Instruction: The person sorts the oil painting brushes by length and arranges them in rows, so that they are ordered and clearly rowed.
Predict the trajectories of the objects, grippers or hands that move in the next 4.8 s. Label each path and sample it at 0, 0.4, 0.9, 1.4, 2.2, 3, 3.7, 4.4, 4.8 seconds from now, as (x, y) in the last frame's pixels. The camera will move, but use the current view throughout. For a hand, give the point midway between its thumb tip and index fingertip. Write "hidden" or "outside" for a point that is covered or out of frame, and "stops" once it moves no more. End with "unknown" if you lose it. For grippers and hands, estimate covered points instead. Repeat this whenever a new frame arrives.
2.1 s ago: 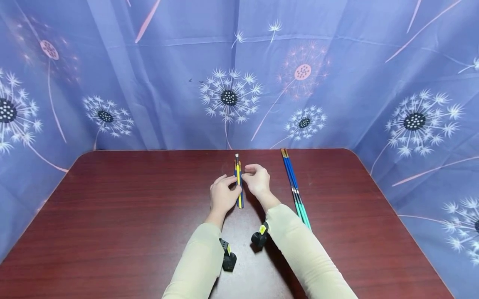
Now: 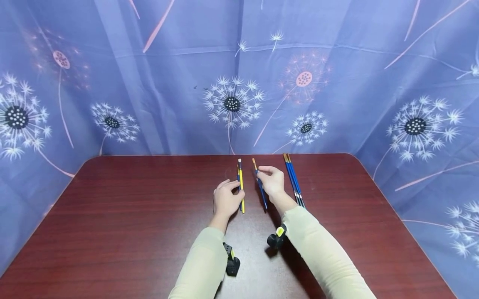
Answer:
short blue paintbrush: (260, 184) (267, 181) (277, 179) (288, 176) (300, 171) (301, 173) (298, 173) stops
right hand: (260, 171) (268, 168) (279, 166) (290, 163) (302, 160) (301, 162) (300, 163) (299, 161) (287, 161)

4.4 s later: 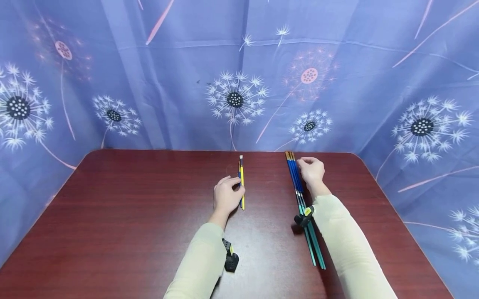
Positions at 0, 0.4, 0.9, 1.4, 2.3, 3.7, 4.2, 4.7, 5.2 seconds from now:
long yellow paintbrush: (242, 182) (242, 182) (242, 182) (242, 182) (243, 182) (251, 186) (246, 193) (249, 193) (258, 190)
right hand: (301, 159) (289, 159) (270, 161) (254, 165) (244, 162) (250, 164) (251, 168) stops

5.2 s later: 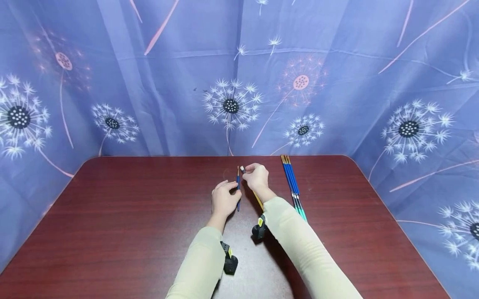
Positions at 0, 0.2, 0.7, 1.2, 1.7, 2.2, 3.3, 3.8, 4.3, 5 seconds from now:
long yellow paintbrush: (254, 193) (257, 191) (265, 191) (279, 191) (291, 195) (303, 201) (311, 219) (312, 227) stops
right hand: (247, 172) (250, 170) (258, 167) (273, 166) (286, 168) (299, 174) (306, 191) (306, 197) stops

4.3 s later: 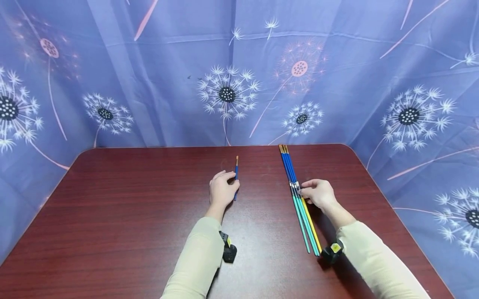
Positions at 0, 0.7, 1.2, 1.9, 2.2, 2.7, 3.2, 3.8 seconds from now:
short blue paintbrush: (237, 178) (233, 176) (232, 175) (231, 171) (236, 171) (247, 167) (258, 162) (271, 167)
left hand: (239, 176) (236, 174) (234, 174) (230, 170) (235, 170) (248, 167) (260, 163) (275, 167)

